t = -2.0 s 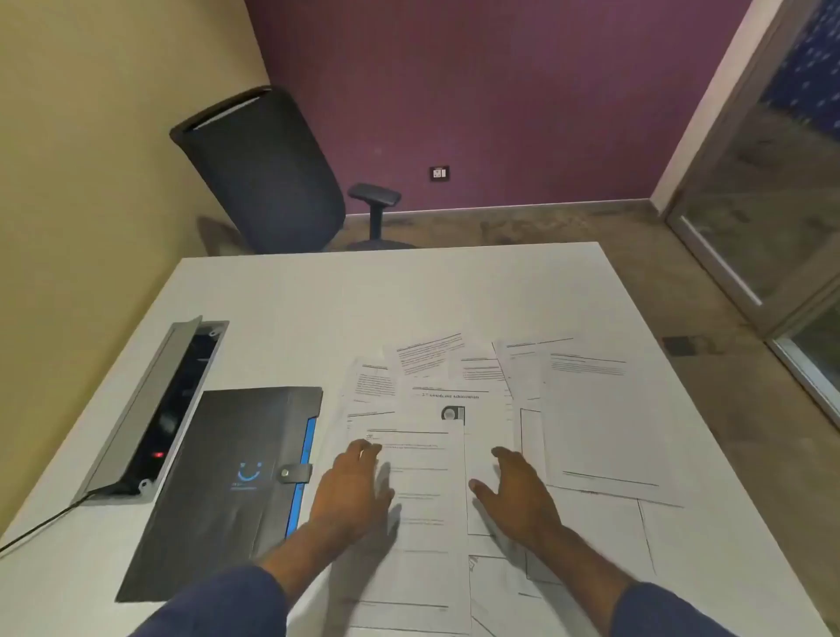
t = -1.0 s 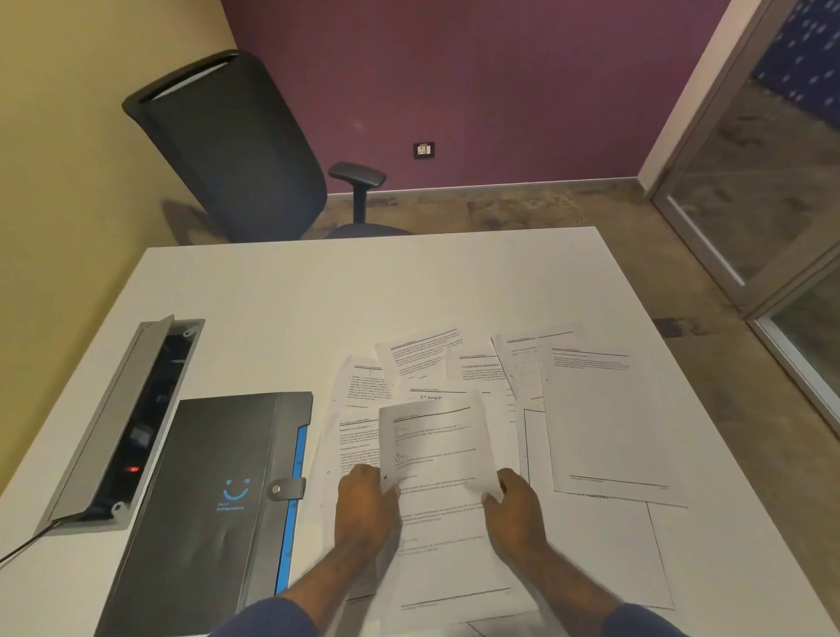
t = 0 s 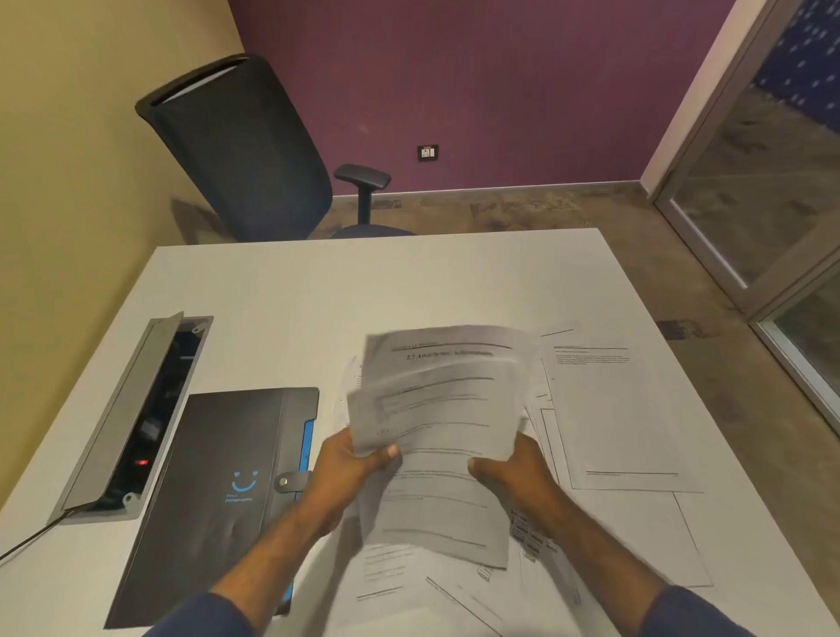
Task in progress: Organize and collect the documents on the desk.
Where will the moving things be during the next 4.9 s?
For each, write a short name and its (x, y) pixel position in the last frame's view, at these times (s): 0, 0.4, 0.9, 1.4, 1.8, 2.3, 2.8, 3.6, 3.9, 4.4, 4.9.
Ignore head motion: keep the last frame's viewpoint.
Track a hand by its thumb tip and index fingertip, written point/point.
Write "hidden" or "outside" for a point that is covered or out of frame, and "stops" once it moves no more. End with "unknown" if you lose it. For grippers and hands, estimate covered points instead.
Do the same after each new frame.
printed sheets with question list: (438, 453) (450, 454) (463, 464) (420, 476) (463, 486) (466, 505) (465, 503) (459, 491) (476, 464) hidden hidden
mostly blank sheet with short paragraph: (614, 415) (614, 415) (614, 415) (614, 415) (628, 417) (625, 429) (610, 403) (572, 395) (520, 369) (503, 377) (496, 371)
sheet with rectangular border: (630, 525) (630, 525) (630, 525) (630, 525) (655, 539) (687, 549) (675, 506) (650, 488) (641, 495) (620, 510) (583, 536)
left hand: (398, 448)/(393, 430) (406, 450)/(406, 424) (411, 478)/(410, 458) (376, 462)/(380, 469) (414, 469)/(411, 466) (422, 490)/(413, 485) (423, 485)/(418, 478) (420, 470)/(419, 462) (445, 436)/(456, 429) (452, 423)/(451, 413) (454, 417)/(440, 391)
right hand: (472, 466)/(469, 441) (482, 462)/(487, 428) (494, 486)/(494, 478) (562, 497)/(571, 475) (551, 481)/(596, 442) (557, 503)/(577, 491) (594, 440)/(583, 435) (564, 440)/(554, 440) (510, 418)/(503, 402) (463, 487)/(461, 458) (534, 393)/(535, 363)

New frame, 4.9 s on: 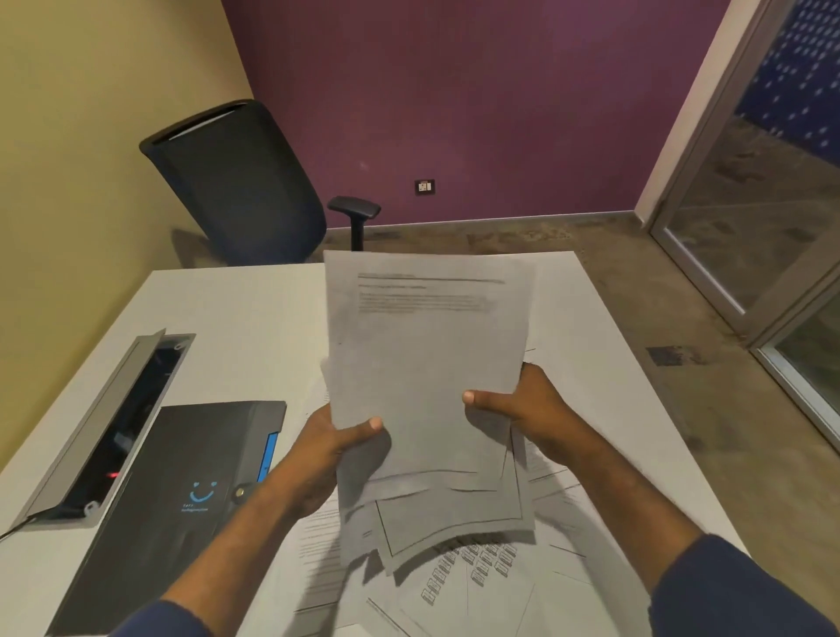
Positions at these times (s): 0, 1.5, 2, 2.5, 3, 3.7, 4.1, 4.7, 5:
mostly blank sheet with short paragraph: (427, 374) (461, 419) (451, 438) (436, 444) (405, 450) (360, 496) (352, 505) (350, 505) (350, 493)
sheet with table and text: (543, 401) (543, 401) (543, 401) (543, 401) (543, 401) (529, 405) (462, 413) (451, 416) (443, 389)
sheet with organization chart: (470, 567) (470, 567) (470, 567) (470, 567) (470, 567) (470, 567) (470, 567) (453, 583) (458, 523)
left hand: (384, 418)/(380, 396) (424, 410)/(423, 374) (423, 458)/(412, 426) (419, 472)/(410, 449) (353, 459)/(353, 470) (313, 496)/(309, 511) (303, 509)/(301, 521) (301, 508)/(300, 516) (302, 498)/(298, 504)
right hand: (461, 395)/(466, 367) (496, 399)/(501, 383) (492, 460)/(494, 439) (483, 467)/(478, 458) (476, 480)/(476, 461) (516, 468)/(514, 467) (438, 472)/(440, 467) (431, 475)/(432, 476) (446, 437)/(446, 441)

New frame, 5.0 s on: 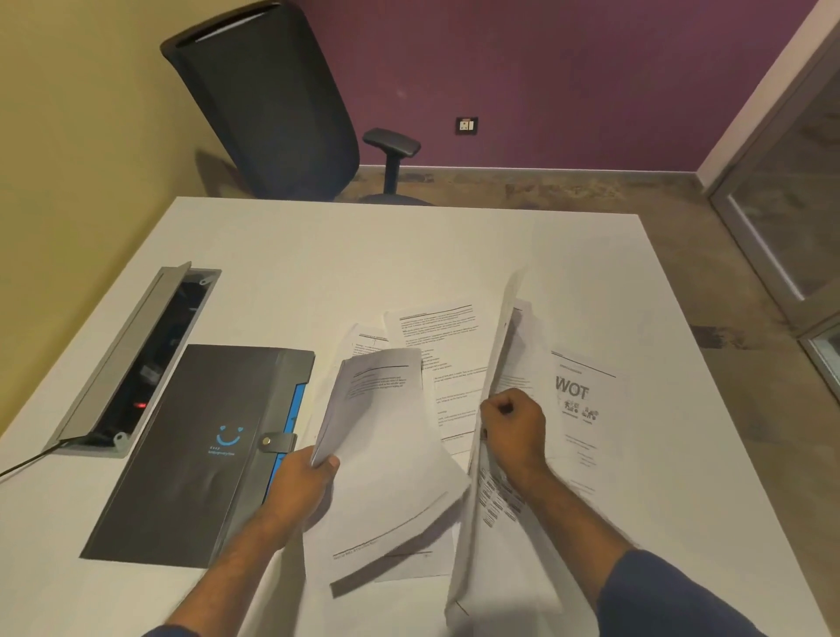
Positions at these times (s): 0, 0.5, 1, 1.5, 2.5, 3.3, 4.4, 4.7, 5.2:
mostly blank sheet with short paragraph: (383, 460) (381, 468) (349, 424) (367, 422) (467, 585) hidden hidden hidden hidden
sheet with table and text: (514, 374) (511, 399) (507, 401) (525, 366) (501, 434) (518, 462) (585, 445) (580, 442) (543, 451)
sheet with organization chart: (499, 506) (494, 518) (502, 516) (502, 516) (502, 516) (502, 516) (483, 532) (459, 492) (401, 481)
sheet with dense text: (382, 569) (382, 569) (382, 569) (382, 569) (382, 569) (382, 569) (382, 569) (382, 569) (342, 442)
left hand: (331, 456)/(326, 460) (345, 462)/(339, 459) (292, 431)/(300, 444) (313, 428)/(317, 441) (411, 437)/(423, 421) (449, 450)/(444, 402) (460, 522)/(425, 487) (424, 492)/(425, 501) (352, 495)/(334, 486)
right hand: (488, 411)/(488, 416) (491, 433)/(493, 442) (549, 460)/(574, 453) (582, 420)/(582, 411) (557, 426)/(534, 417) (540, 454)/(549, 418) (619, 443)/(622, 416) (610, 440)/(614, 416) (577, 446)/(577, 420)

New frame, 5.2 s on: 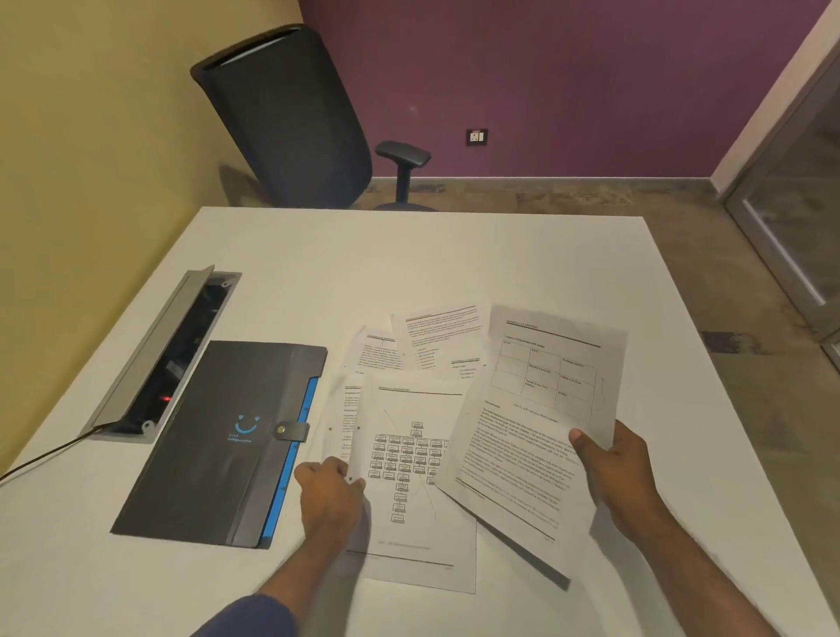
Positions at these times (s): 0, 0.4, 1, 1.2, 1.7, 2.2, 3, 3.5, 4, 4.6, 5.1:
sheet with table and text: (538, 431) (534, 432) (547, 450) (582, 453) hidden hidden hidden hidden hidden hidden hidden
sheet with organization chart: (407, 466) (395, 451) (417, 386) (463, 395) (505, 397) (520, 402) (525, 424) (533, 427) (543, 421) (560, 420) (546, 422)
printed sheets with text and figure: (444, 341) (444, 341) (444, 341) (444, 341) (444, 341) (444, 341) (444, 341) (444, 341) (444, 341) (476, 344) (451, 349)
left hand: (361, 480)/(344, 472) (339, 443)/(345, 436) (330, 367)/(345, 364) (383, 399)/(397, 391) (443, 409)/(443, 386) (466, 412)/(466, 383) (483, 415)/(477, 371) (488, 419)/(487, 390) (446, 439)/(446, 404) (466, 420)/(448, 399) (424, 393)/(414, 383)
right hand: (575, 432)/(576, 409) (573, 434)/(574, 412) (567, 413)/(565, 393) (558, 410)/(556, 385) (576, 389)/(553, 378) (561, 414)/(552, 386) (566, 426)/(571, 395) (564, 434)/(569, 417) (587, 425)/(581, 408) (601, 421)/(598, 406) (591, 426)/(582, 414)

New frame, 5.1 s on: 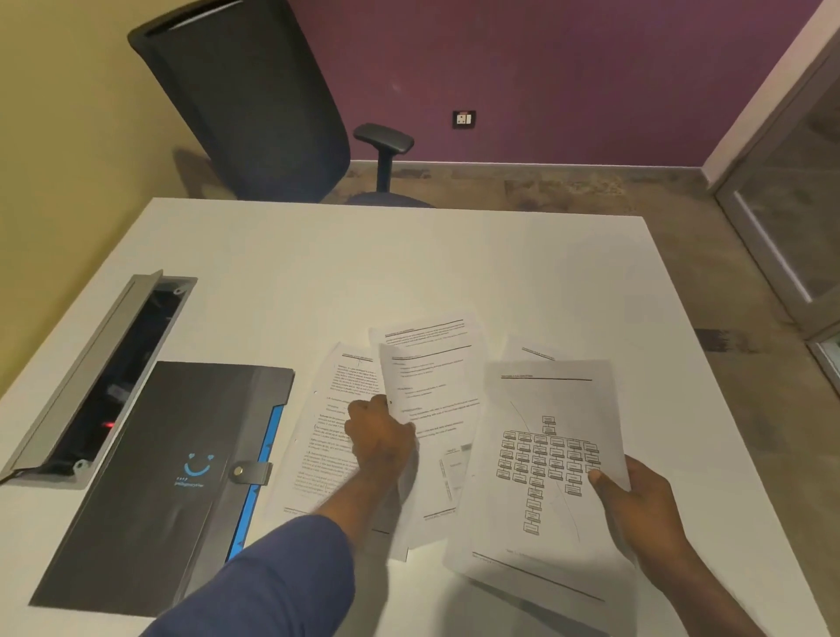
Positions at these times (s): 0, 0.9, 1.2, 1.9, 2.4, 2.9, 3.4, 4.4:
sheet with organization chart: (543, 470) (548, 460) (558, 452) (514, 452) (511, 436) (499, 488) (503, 488) (578, 464)
printed sheets with text and figure: (433, 414) (366, 431) (337, 481) hidden hidden hidden hidden hidden
left hand: (404, 426)/(392, 413) (306, 385)/(316, 387) (290, 413)/(307, 405) (421, 461)/(432, 455) (442, 455)/(446, 430) (445, 499)/(438, 450) (446, 499)/(452, 492) (436, 540)/(414, 488)
right hand: (592, 472)/(583, 460) (596, 463)/(591, 448) (614, 466)/(603, 433) (564, 464)/(551, 429) (560, 454)/(566, 437) (534, 505)/(541, 476) (535, 509)/(536, 495) (617, 490)/(616, 468)

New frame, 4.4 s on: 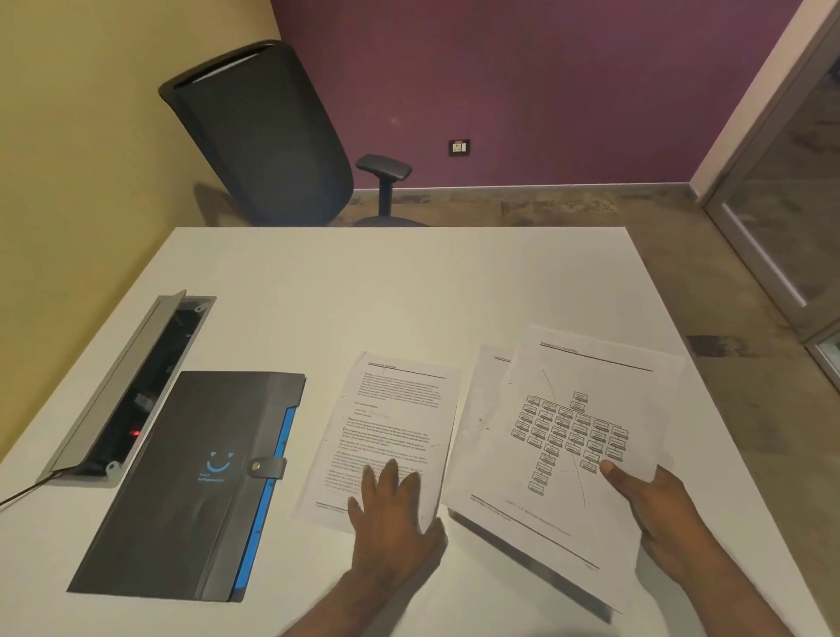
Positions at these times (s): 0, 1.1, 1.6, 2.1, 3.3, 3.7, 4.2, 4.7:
sheet with organization chart: (564, 444) (560, 429) (492, 443) (475, 458) (462, 416) (465, 432) (465, 434) (410, 391)
SWOT sheet: (483, 401) (455, 410) (394, 439) (389, 435) hidden hidden hidden hidden
sheet with text paragraphs: (383, 440) (383, 440) (350, 419) (364, 433) hidden hidden hidden hidden
left hand: (438, 520)/(417, 477) (400, 446)/(407, 455) (350, 455)/(316, 433) (357, 488)/(368, 459) (410, 417)/(411, 389) (426, 422)/(426, 393) (420, 427)/(425, 422) (359, 392)/(357, 380)
right hand: (601, 465)/(599, 445) (592, 453)/(588, 434) (525, 460)/(521, 441) (509, 475)/(505, 457) (504, 425)/(503, 402) (520, 436)/(517, 406) (505, 439)/(508, 432) (494, 488)/(515, 445)

